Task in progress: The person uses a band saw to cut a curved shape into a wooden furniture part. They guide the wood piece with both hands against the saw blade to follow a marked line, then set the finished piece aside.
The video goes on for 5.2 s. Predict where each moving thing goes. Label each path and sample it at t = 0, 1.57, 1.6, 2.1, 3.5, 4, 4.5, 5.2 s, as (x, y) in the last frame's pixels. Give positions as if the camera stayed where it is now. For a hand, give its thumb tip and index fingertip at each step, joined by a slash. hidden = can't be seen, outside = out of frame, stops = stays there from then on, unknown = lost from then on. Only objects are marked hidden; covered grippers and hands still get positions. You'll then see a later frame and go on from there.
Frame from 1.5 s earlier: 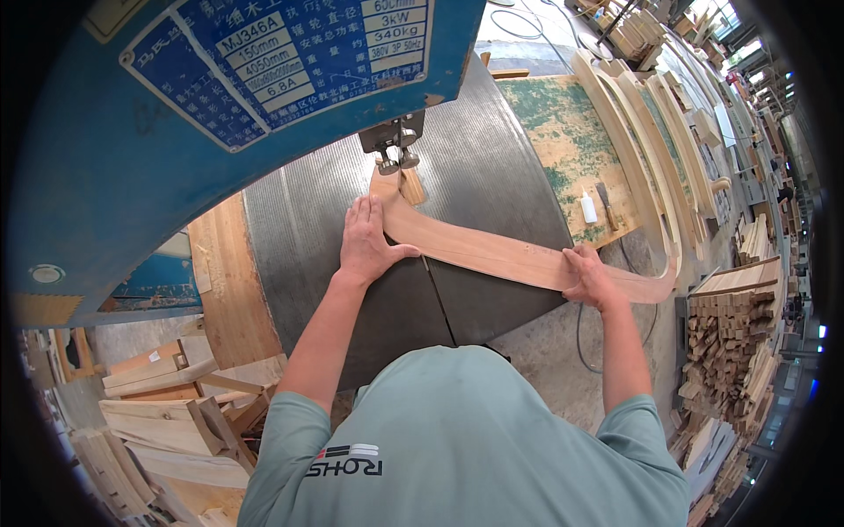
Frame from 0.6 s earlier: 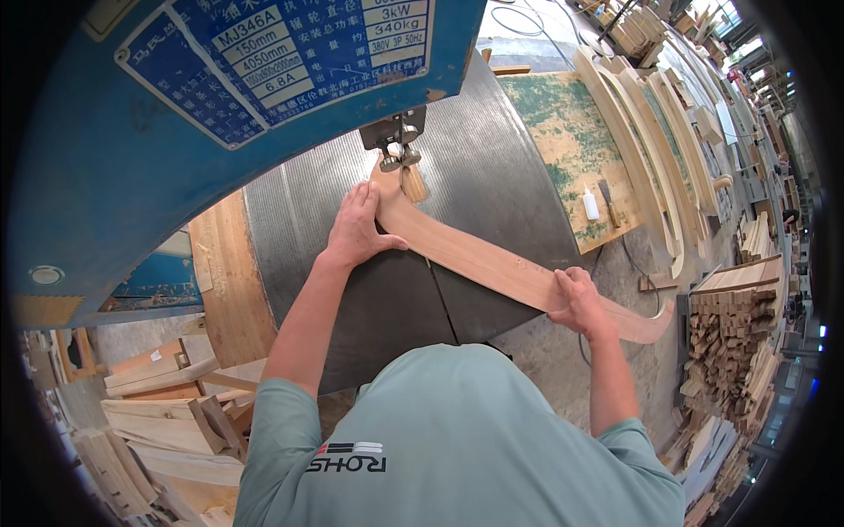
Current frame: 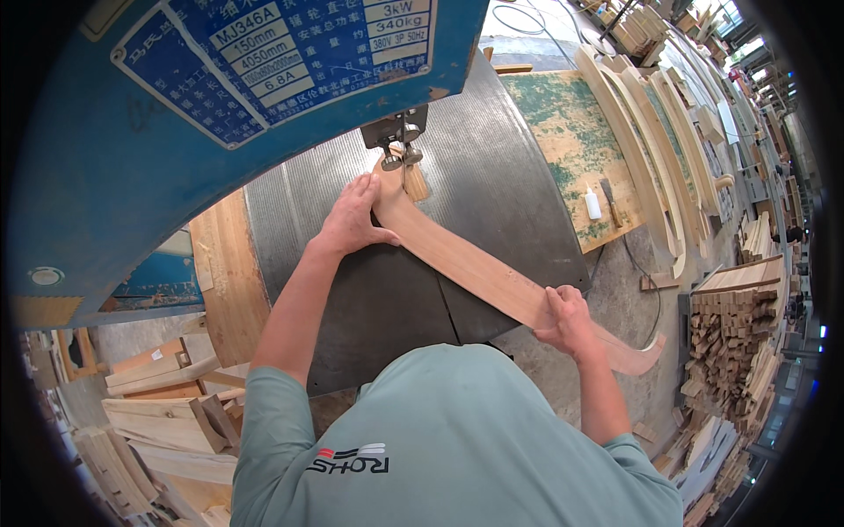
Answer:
long curved wooden furniture part: (488, 278) (481, 283) (480, 283) (471, 290) (452, 292) (443, 290) (449, 310) (452, 322)
left hand: (395, 242)/(375, 176) (387, 237)/(374, 171) (386, 236)/(373, 171) (378, 230)/(379, 164) (367, 213)/(375, 155) (365, 202)/(375, 158) (366, 212)/(357, 173) (402, 261)/(369, 210)
right hand: (540, 332)/(549, 290) (526, 342)/(539, 300) (525, 343)/(538, 301) (509, 353)/(527, 310) (477, 360)/(502, 316) (460, 356)/(489, 313) (486, 372)/(504, 353) (505, 395)/(509, 401)

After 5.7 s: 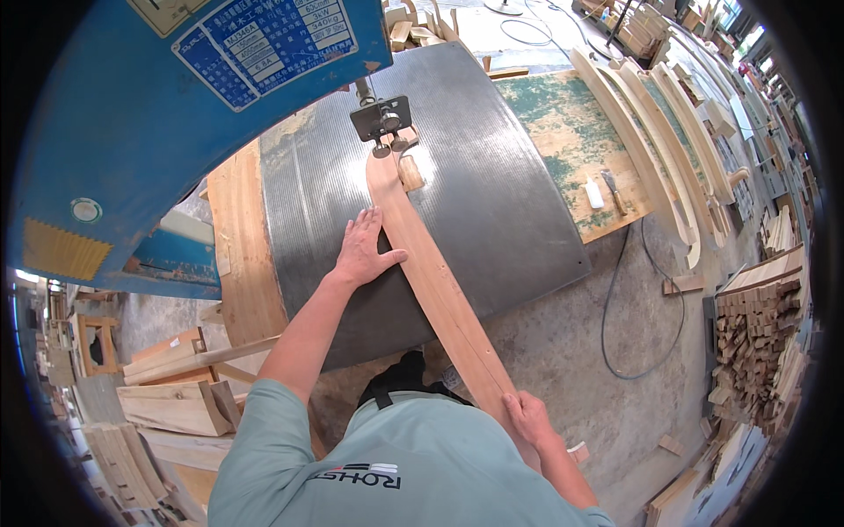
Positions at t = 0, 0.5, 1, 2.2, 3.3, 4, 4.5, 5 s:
long curved wooden furniture part: (447, 306) (447, 303) (441, 304) (424, 286) (424, 305) (424, 302) (420, 292) (415, 279)
right hand: (505, 396)/(514, 406) (507, 391)/(515, 401) (497, 394)/(507, 406) (472, 387)/(480, 398) (472, 428)/(489, 428) (468, 417)/(484, 417) (462, 410)/(479, 411) (459, 400)/(476, 402)

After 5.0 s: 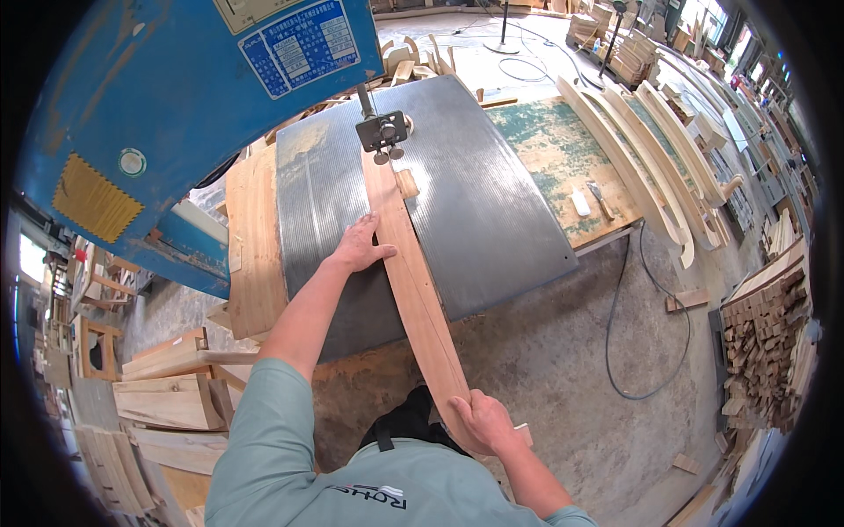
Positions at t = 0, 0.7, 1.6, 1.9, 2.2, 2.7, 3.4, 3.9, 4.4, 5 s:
long curved wooden furniture part: (411, 279) (407, 266) (400, 247) (402, 252) (404, 255) (400, 243) (398, 236) (392, 219) (388, 199) (389, 212)
left hand: (394, 251)/(373, 212) (391, 241)/(371, 203) (392, 240)/(371, 205) (404, 284)/(384, 241) (408, 295)/(387, 251) (402, 275)/(381, 233) (402, 276)/(381, 234) (396, 256)/(376, 217) (391, 231)/(373, 197) (410, 326)/(383, 288)

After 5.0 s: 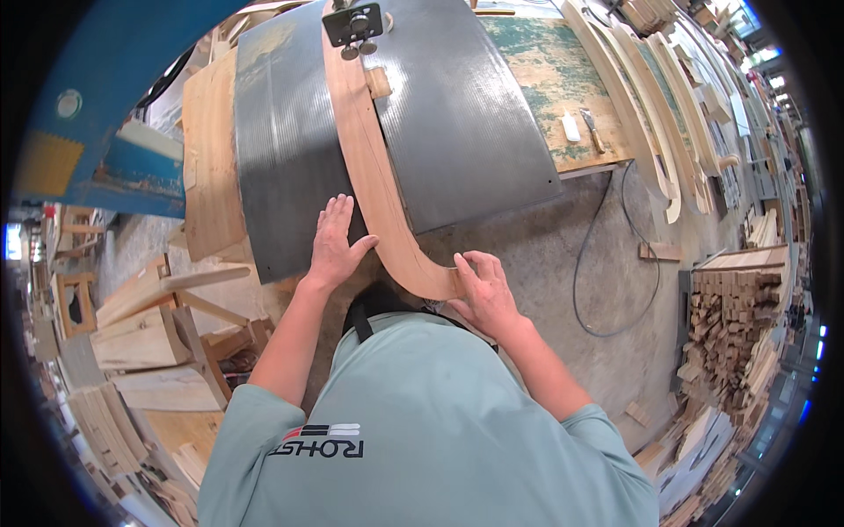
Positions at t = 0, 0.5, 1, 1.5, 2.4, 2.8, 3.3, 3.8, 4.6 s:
long curved wooden furniture part: (356, 116) (353, 107) (355, 106) (352, 91) (348, 82) (345, 71) (343, 64) (343, 57) (339, 48)
left hand: (374, 241)/(346, 198) (388, 255)/(359, 209) (397, 270)/(368, 225) (388, 238)/(360, 195) unknown
right hand: (455, 303)/(459, 257) (454, 296)/(450, 261) (462, 309)/(457, 276) (454, 279)/(449, 244) (442, 248)/(437, 212) (446, 263)/(441, 228) (441, 242)/(435, 206) (441, 242)/(435, 205) (434, 217)/(428, 181)

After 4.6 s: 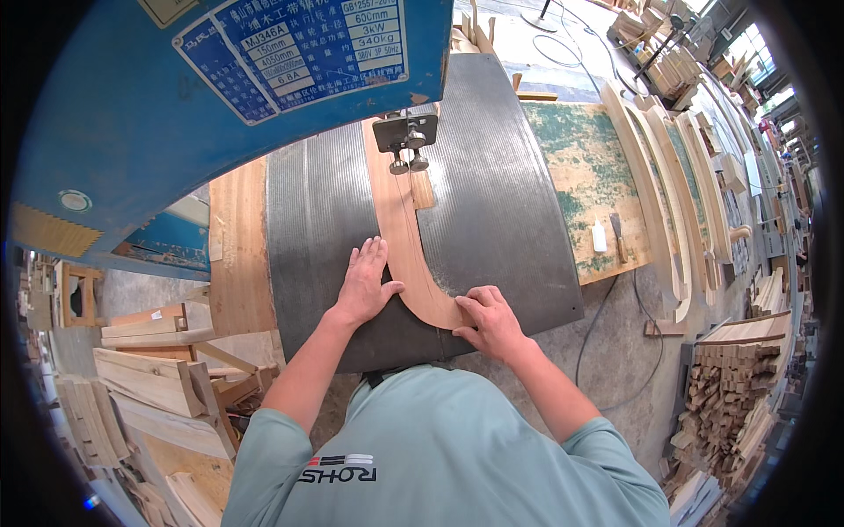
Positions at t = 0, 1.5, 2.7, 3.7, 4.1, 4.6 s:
long curved wooden furniture part: (382, 138) (382, 136) (383, 144) (387, 165) stops
right hand: (461, 332)/(460, 299) (452, 300)/(453, 267) (457, 279)/(457, 247) (446, 270)/(447, 239) (441, 268)/(444, 236) unknown

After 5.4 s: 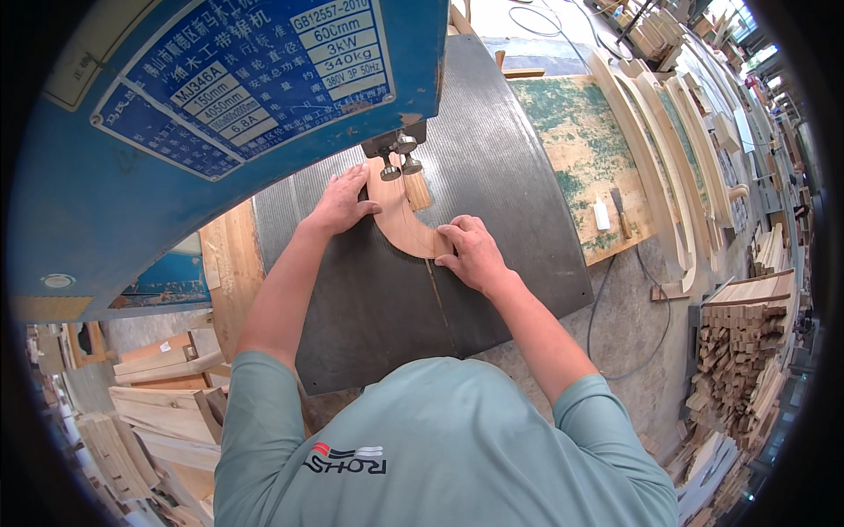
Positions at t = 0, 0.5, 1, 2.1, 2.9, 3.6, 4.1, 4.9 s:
long curved wooden furniture part: (377, 171) (376, 170) (377, 169) (376, 169) (373, 165) (316, 200) (314, 260) (309, 224)
left hand: (377, 209)/(364, 166) (376, 205)/(364, 162) (375, 206)/(363, 164) (379, 210)/(363, 169) (372, 205)/(366, 165) (372, 311)/(350, 274) (374, 367)/(347, 341) (373, 362)/(341, 351)

